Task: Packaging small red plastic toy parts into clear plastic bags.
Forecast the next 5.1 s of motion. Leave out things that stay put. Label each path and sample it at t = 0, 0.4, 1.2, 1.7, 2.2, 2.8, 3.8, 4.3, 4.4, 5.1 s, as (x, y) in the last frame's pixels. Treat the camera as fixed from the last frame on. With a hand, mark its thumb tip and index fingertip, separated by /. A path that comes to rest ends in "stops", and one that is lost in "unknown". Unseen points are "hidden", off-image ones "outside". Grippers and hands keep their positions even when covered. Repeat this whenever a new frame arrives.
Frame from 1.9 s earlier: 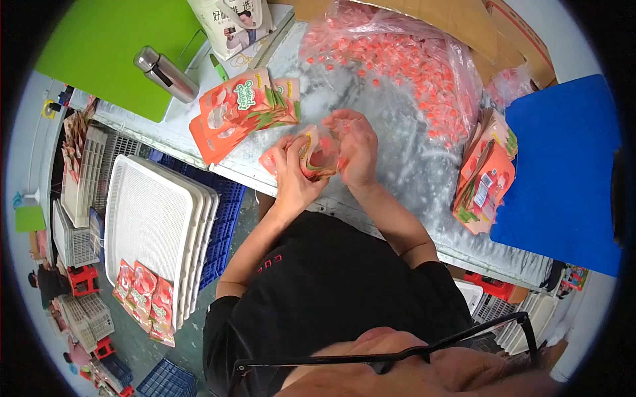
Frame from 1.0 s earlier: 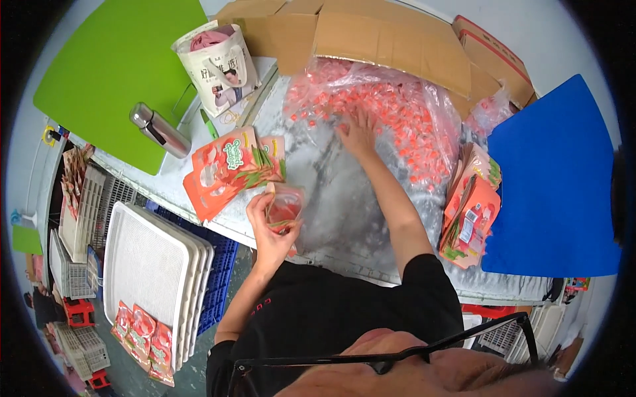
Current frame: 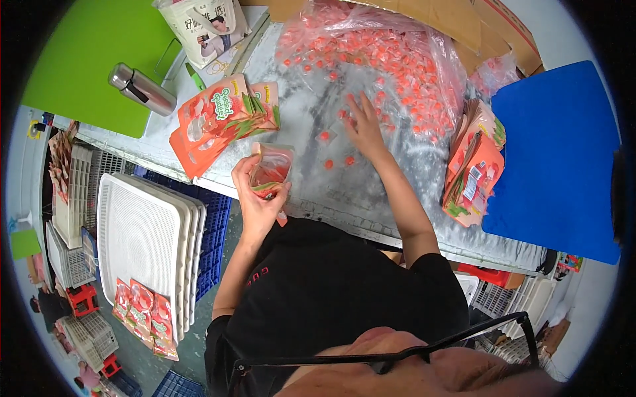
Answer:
red printed pouch: (269, 173) (270, 172) (282, 169) (279, 169) (283, 162) (265, 178) (289, 195) (285, 198) (286, 200) (292, 193)
handful of small wrapped red pieces: (339, 142) (341, 143) (296, 196) (176, 235) (159, 248) (202, 218) hidden hidden hidden hidden
left hand: (285, 186)/(258, 158) (285, 186)/(257, 158) (311, 177)/(281, 144) (312, 177)/(283, 143) (319, 174)/(278, 138) (313, 187)/(249, 157) (308, 198)/(307, 170) (306, 198)/(304, 169) (308, 200)/(307, 170) (290, 187)/(294, 179)
right hand: (347, 119)/(350, 96) (344, 122)/(340, 108) (338, 150)/(341, 146) (298, 142)/(304, 133) (312, 112)/(294, 126) (298, 172)/(291, 163) (320, 200)/(317, 197) (311, 204)/(305, 195) (314, 211)/(302, 197) (325, 172)/(323, 168)

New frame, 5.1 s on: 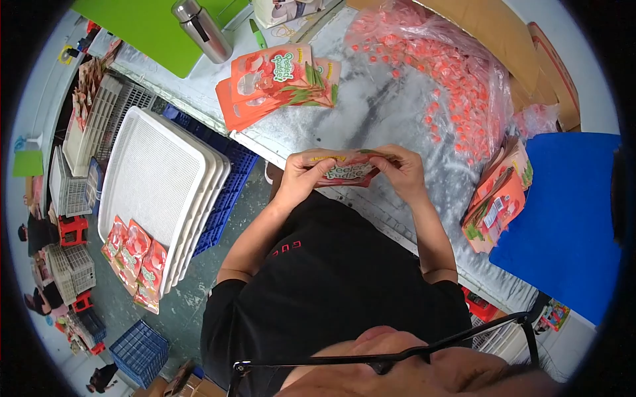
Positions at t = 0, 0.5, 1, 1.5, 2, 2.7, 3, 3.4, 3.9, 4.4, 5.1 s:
red printed pouch: (345, 169) (333, 163) (310, 159) (221, 148) (121, 211) (119, 216) stops
red printed pouch: (272, 70) (272, 70) (272, 70) (272, 70) (272, 70) (272, 70) (274, 66) (317, 83) (299, 155) (298, 194) (313, 196)
left hand: (336, 165)/(341, 157) (321, 152)/(329, 154) (271, 144)/(292, 134) (176, 166)/(187, 141) (127, 201)/(126, 201) (328, 77)/(311, 69) (313, 71)/(307, 72) (345, 105)/(333, 102) (341, 142)/(342, 141) (325, 167)/(314, 160) (343, 211)/(369, 151)
right hand: (372, 160)/(370, 155) (347, 146)/(343, 142) (329, 114)/(322, 110) (277, 103)/(268, 99) (381, 107)/(377, 108) (375, 121)/(375, 118) (370, 117)/(369, 114) (360, 111)/(362, 97) (343, 139)/(346, 131) (348, 184)/(345, 179) (343, 182)/(337, 175)

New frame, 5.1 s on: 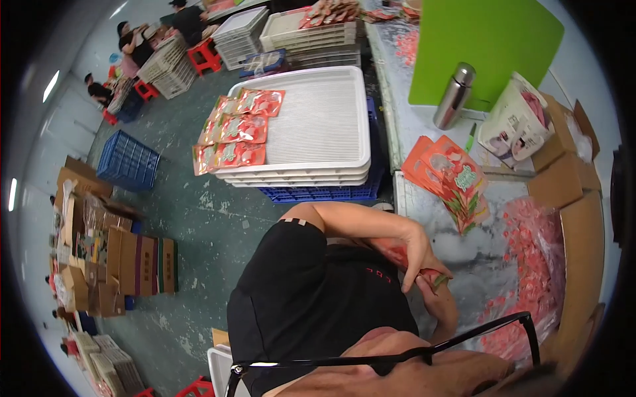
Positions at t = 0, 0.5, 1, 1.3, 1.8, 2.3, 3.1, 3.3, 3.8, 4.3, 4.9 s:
red printed pouch: (409, 263) (424, 259) (423, 254) (422, 247) (414, 249) (415, 249) (425, 231) (434, 229) (428, 231) (442, 243) (446, 240)
handful of small wrapped red pieces: hidden hidden (496, 232) (471, 271) (464, 280) (463, 281) (455, 253) (446, 257) (443, 252) (459, 254) hidden
left hand: (402, 291)/(449, 279) (412, 263)/(434, 251) (414, 259)/(429, 245) (409, 253)/(430, 237) (401, 254)/(423, 237) (401, 254)/(424, 239) (409, 241)/(427, 221) (417, 238)/(437, 219) (420, 262)/(447, 238) (428, 268)/(457, 243) (427, 249)/(449, 221)
right hand: (420, 277)/(419, 270) (475, 265)/(484, 260) (485, 230)/(495, 223) (492, 279)/(490, 264) (477, 300)/(488, 292) (457, 290)/(469, 285) (450, 250)/(456, 248) (447, 256)/(449, 254) (439, 258)/(443, 256) (477, 248)/(476, 240) (494, 273)/(506, 277)

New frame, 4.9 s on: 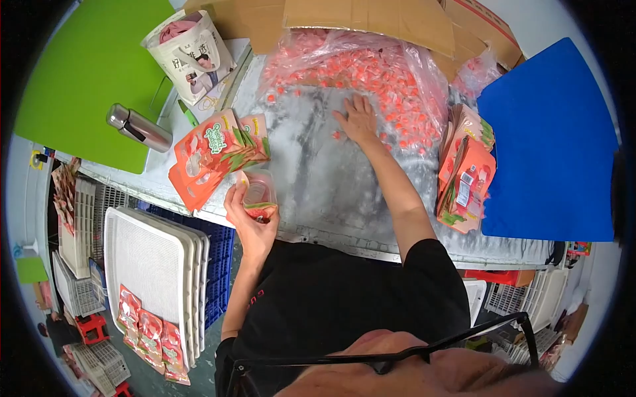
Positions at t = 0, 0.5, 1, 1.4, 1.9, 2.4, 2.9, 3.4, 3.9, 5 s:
red printed pouch: (257, 196) (252, 196) (249, 199) (255, 198) (255, 200) (268, 196) (262, 197) (272, 191) (265, 194) (263, 200)
handful of small wrapped red pieces: (349, 125) (325, 155) (325, 155) (325, 155) (323, 155) (319, 157) (290, 173) (280, 184) hidden hidden
handful of small wrapped red pieces: hidden hidden hidden hidden hidden hidden hidden hidden (394, 118) (326, 164)
left hand: (270, 209)/(242, 184) (267, 209)/(239, 186) (265, 213)/(237, 190) (270, 212)/(241, 189) (269, 214)/(241, 190) (280, 209)/(253, 182) (293, 203)/(262, 175) (291, 200)/(259, 175) (273, 206)/(252, 181) (277, 210)/(251, 186)
right hand: (334, 114)/(346, 98) (373, 130)/(368, 119) (346, 156)/(358, 137) (355, 164)/(361, 151) (315, 170)/(326, 137) (309, 163)/(309, 157) (291, 161)/(288, 155) (288, 173)/(290, 169) (372, 118)/(383, 107) (333, 165)/(328, 146)

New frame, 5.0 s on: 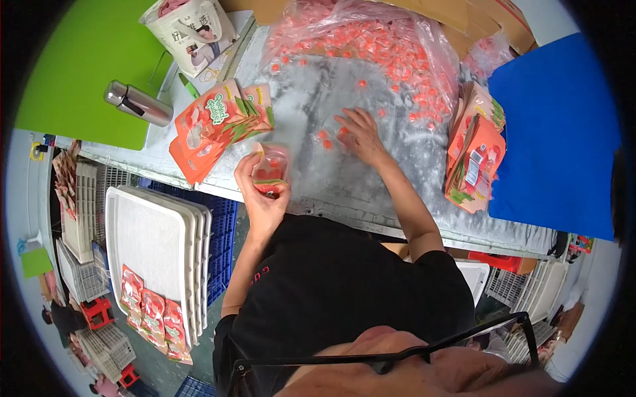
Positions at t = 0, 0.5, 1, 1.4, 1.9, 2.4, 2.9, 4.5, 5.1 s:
red printed pouch: (269, 170) (283, 182) (287, 166) (289, 159) (279, 172) (287, 188) (281, 181) (276, 190) (330, 184)
handful of small wrapped red pieces: (336, 136) (332, 149) (302, 165) hidden hidden hidden hidden hidden hidden
left hand: (283, 181)/(256, 155) (307, 195)/(260, 166) (304, 185)/(277, 147) (326, 182)/(294, 141) (316, 184)/(264, 153) (297, 192)/(294, 161) (293, 182)/(281, 164) (251, 170)/(254, 163) (318, 137)/(321, 142)
right hand: (342, 137)/(338, 118) (327, 154)/(323, 145) (298, 164)/(305, 153) (296, 152)/(304, 155) (289, 181)/(273, 172) (302, 187)/(294, 186) (295, 170)/(279, 167) (278, 159)/(279, 157) (344, 162)/(344, 155)

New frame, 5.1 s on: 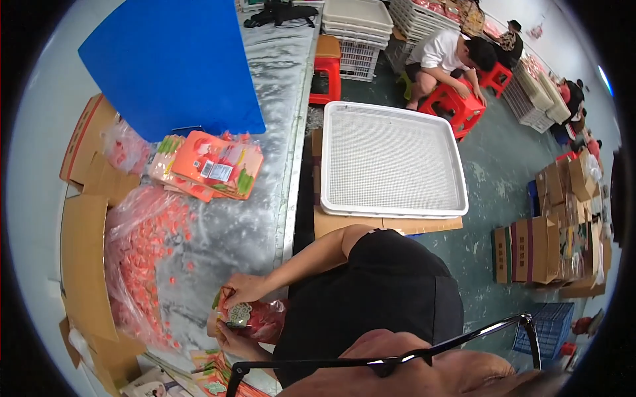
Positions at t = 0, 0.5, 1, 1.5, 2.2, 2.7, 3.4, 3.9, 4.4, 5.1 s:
red printed pouch: (248, 318) (253, 316) (250, 327) (257, 342) outside outside stops
left hand: (217, 322)/(223, 317) (229, 331)/(229, 320) (231, 341)/(233, 334) (253, 359)/(260, 349) outside outside outside (215, 356)/(215, 369) (208, 352)/(206, 356) (219, 366)/(225, 367)
right hand: (228, 307)/(225, 306) (233, 310)/(232, 308) (227, 318)/(225, 320) (230, 343)/(232, 343) (226, 331)/(227, 330) (224, 321)/(226, 319) (220, 354)/(211, 366) (212, 331)/(203, 334) (227, 317)/(222, 322) (233, 334)/(231, 337)

